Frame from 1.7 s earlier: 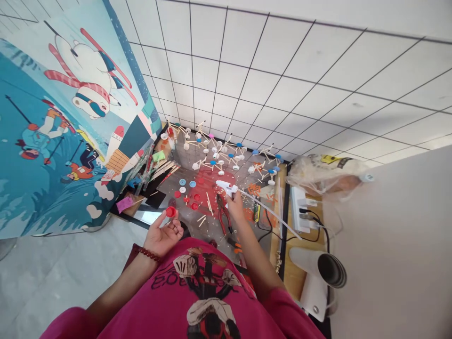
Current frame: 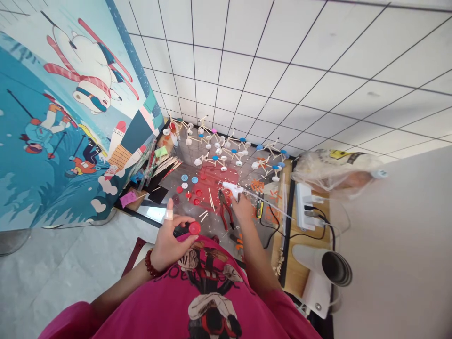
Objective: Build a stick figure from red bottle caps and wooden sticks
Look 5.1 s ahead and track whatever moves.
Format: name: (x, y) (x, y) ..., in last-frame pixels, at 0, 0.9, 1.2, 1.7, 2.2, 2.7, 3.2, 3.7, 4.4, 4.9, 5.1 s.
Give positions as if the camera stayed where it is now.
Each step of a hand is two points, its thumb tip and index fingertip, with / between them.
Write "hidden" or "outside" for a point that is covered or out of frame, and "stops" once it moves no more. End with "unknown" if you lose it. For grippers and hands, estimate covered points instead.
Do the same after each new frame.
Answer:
white hot glue gun: (233, 188) (234, 190) (235, 188) (236, 187) (227, 195) (210, 209) (209, 208) (209, 209) (210, 210) (216, 209) (214, 210)
red bottle cap: (194, 228) (180, 216) (182, 209) (186, 207) (183, 201) (179, 201) stops
left hand: (195, 238)/(185, 208) (181, 219)/(160, 189) (182, 215)/(163, 185) (185, 212)/(164, 181) (183, 206)/(164, 178) (182, 205)/(160, 178) (183, 205)/(162, 178) (184, 205)/(161, 177) (185, 207)/(168, 180) (186, 207)/(159, 178) (186, 208)/(160, 179)
right hand: (233, 197)/(233, 197) (233, 207)/(238, 210) (235, 198)/(241, 201) (237, 197)/(241, 196) unknown

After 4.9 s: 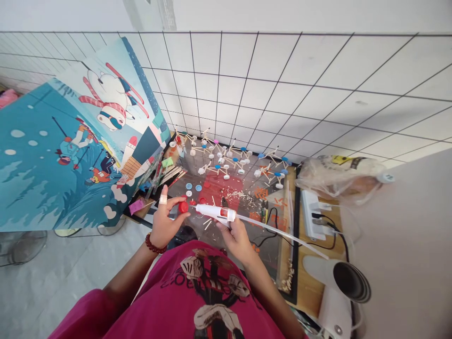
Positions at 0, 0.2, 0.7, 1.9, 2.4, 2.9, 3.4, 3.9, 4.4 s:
white hot glue gun: (216, 213) (214, 213) (213, 214) (217, 212) (217, 212) (215, 211) (214, 208) (233, 195) (227, 196)
right hand: (219, 222)/(216, 214) (218, 223)/(216, 217) (218, 224)/(215, 215) (222, 222)/(219, 213) (221, 222)/(218, 211) (219, 221)/(217, 213) (219, 219)/(217, 211) (234, 202)/(232, 197) (228, 202)/(229, 201)

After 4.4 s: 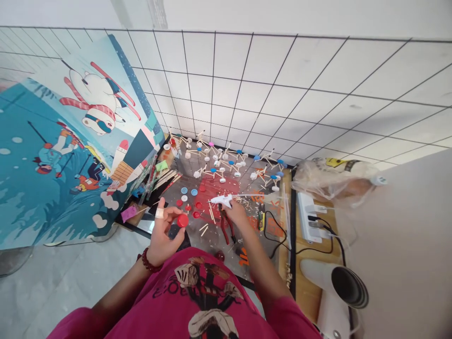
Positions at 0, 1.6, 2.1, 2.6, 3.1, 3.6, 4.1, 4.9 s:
red bottle cap: (182, 220) (154, 223) (148, 215) (155, 214) (172, 228) (169, 248) (189, 234) (194, 227)
red bottle cap with wooden stick: (189, 207) (189, 207) (189, 207) (191, 229) (211, 243) (217, 249) (230, 253) (205, 236)
left hand: (183, 228)/(164, 199) (156, 227)/(143, 205) (151, 219)/(136, 200) (157, 219)/(138, 194) (167, 230)/(177, 202) (167, 248)/(198, 214) (186, 240)/(199, 209) (191, 227)/(198, 216)
right hand: (224, 207)/(225, 206) (202, 251)/(201, 250) (194, 230)/(194, 226) (193, 233)/(192, 229) (211, 250)/(211, 241) (213, 254)/(215, 247) (224, 258)/(226, 247) (200, 240)/(203, 227)

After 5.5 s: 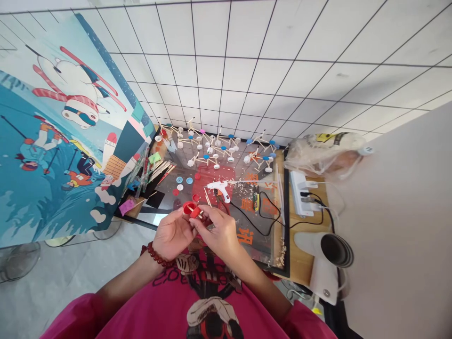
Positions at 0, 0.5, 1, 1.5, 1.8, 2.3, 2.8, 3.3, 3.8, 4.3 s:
red bottle cap: (189, 208) (190, 207) (190, 206) (188, 209) (185, 211) stops
red bottle cap with wooden stick: (196, 212) (197, 211) (196, 211) (197, 212) (197, 213) (198, 217) (198, 217) (202, 220) (198, 219) (199, 217)
left hand: (187, 209)/(191, 203) (190, 208)/(191, 198) (190, 208)/(191, 198) (190, 215)/(179, 192) (187, 218)/(182, 192) (188, 224)/(184, 194) (187, 224)/(183, 192) (182, 223)/(177, 187) (186, 227)/(182, 190) (183, 220)/(185, 193)
right hand: (194, 218)/(195, 206) (196, 217)/(196, 205) (201, 217)/(193, 208) (201, 215)/(195, 208) (200, 216)/(197, 208) (201, 220)/(196, 220) (201, 220)/(198, 219) (209, 224)/(202, 221) (203, 224)/(196, 221) (203, 223)/(196, 220)

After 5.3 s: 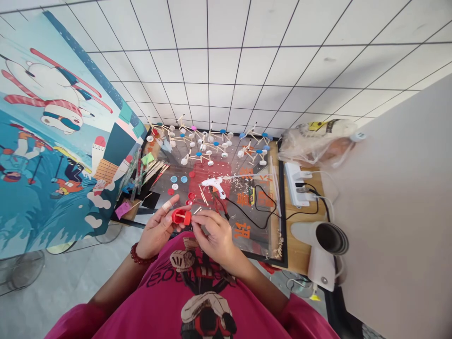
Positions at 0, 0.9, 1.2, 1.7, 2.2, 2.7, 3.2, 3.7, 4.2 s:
red bottle cap: (178, 217) (184, 222) (185, 225) (185, 218) (188, 209) (183, 215) (188, 221) stops
red bottle cap with wooden stick: (187, 218) (194, 225) (192, 227) (191, 220) (192, 216) (187, 223) (189, 229) stops
left hand: (171, 215)/(177, 196) (186, 229)/(184, 196) (186, 233)/(185, 200) (155, 199)/(173, 192) (185, 226)/(164, 198) (181, 227)/(160, 202) (185, 233)/(169, 204) stops
right hand: (196, 222)/(189, 220) (200, 226)/(195, 227) (193, 226)/(194, 227) (193, 223)/(194, 221) (192, 221)/(195, 221) (190, 231)/(191, 228) (193, 232)/(189, 213) (194, 229)/(190, 216) (195, 226)/(191, 219)

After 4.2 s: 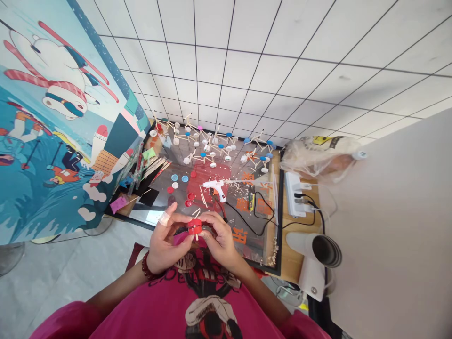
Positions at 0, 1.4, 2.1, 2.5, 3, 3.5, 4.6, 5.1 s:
red bottle cap: (194, 223) (209, 219) (204, 214) (198, 212) (198, 217) (196, 221) (200, 221) (202, 224)
red bottle cap with wooden stick: (195, 230) (211, 219) (208, 213) (202, 213) (202, 218) (200, 223) (204, 224) (202, 227)
left hand: (191, 235)/(176, 204) (148, 205)/(138, 201) (191, 212)/(189, 205) (198, 213)/(197, 200) (190, 215)/(192, 197) (196, 228)/(194, 201) (197, 226)/(192, 201) (200, 233)/(194, 204)
right hand: (200, 230)/(196, 222) (222, 222)/(219, 221) (205, 218)/(204, 209) (202, 221)/(205, 205) (208, 221)/(205, 228) (203, 232)/(203, 216) (208, 229)/(203, 219) (203, 233)/(200, 222)

